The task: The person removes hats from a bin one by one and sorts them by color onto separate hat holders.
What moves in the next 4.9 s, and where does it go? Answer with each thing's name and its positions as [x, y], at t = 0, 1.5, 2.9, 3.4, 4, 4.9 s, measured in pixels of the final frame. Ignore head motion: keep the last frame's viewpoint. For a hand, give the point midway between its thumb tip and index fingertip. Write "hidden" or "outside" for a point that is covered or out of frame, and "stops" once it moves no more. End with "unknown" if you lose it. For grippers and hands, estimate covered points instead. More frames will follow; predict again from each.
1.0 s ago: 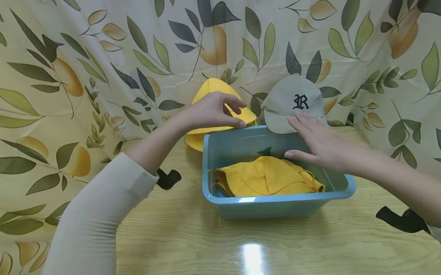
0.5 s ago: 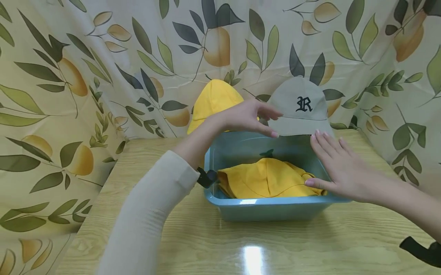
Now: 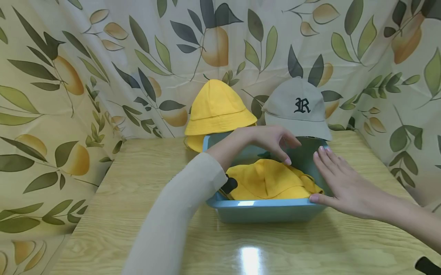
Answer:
yellow bucket hat: [266, 181] [267, 181] [263, 156] [263, 154] [256, 124] [242, 114]
left hand: [303, 154] [283, 170] [252, 130] [242, 134] [247, 159] [222, 141]
right hand: [319, 175] [320, 175] [298, 156] [297, 124] [279, 82] [285, 84]

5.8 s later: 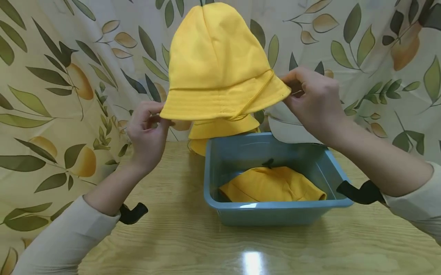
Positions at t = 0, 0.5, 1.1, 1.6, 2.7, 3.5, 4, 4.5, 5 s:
yellow bucket hat: [219, 65] [210, 47] [221, 74] [220, 103] [223, 108] stops
left hand: [178, 108] [175, 83] [191, 97] [197, 125] [204, 136] [230, 137] [255, 121] [285, 126] [310, 156]
right hand: [286, 85] [272, 62] [271, 83] [266, 110] [271, 118] [289, 132] [314, 149] [329, 170] [330, 177]

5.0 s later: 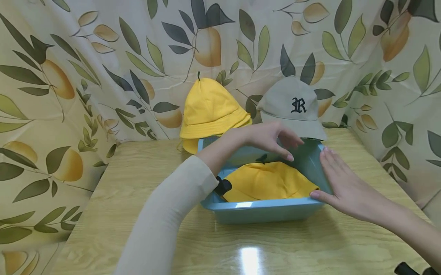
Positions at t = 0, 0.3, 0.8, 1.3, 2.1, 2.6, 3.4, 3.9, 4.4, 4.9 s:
yellow bucket hat: [268, 183] [268, 183] [268, 183] [278, 186] [276, 185] [273, 186] [266, 175] [265, 168] [270, 145] [257, 142]
left hand: [304, 152] [299, 173] [292, 191] [281, 195] [297, 182] [302, 185] [289, 156] [278, 137] [257, 110] [241, 105]
right hand: [323, 172] [323, 173] [323, 173] [325, 173] [324, 172] [324, 173] [324, 173] [325, 172] [318, 154] [279, 118]

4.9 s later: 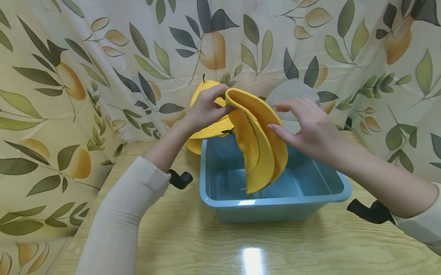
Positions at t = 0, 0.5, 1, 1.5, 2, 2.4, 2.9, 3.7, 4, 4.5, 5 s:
yellow bucket hat: [258, 139] [254, 135] [255, 138] [256, 126] [242, 117] [240, 114] [217, 84] [201, 30] [203, 38] [209, 61] [211, 90]
left hand: [244, 106] [230, 105] [224, 121] [230, 164] [219, 146] [192, 135] [163, 105] [145, 54] [154, 63] [170, 87] [182, 112]
right hand: [280, 118] [288, 134] [295, 115] [301, 87] [297, 78] [307, 77] [297, 68] [278, 23] [271, 39] [264, 68] [264, 93]

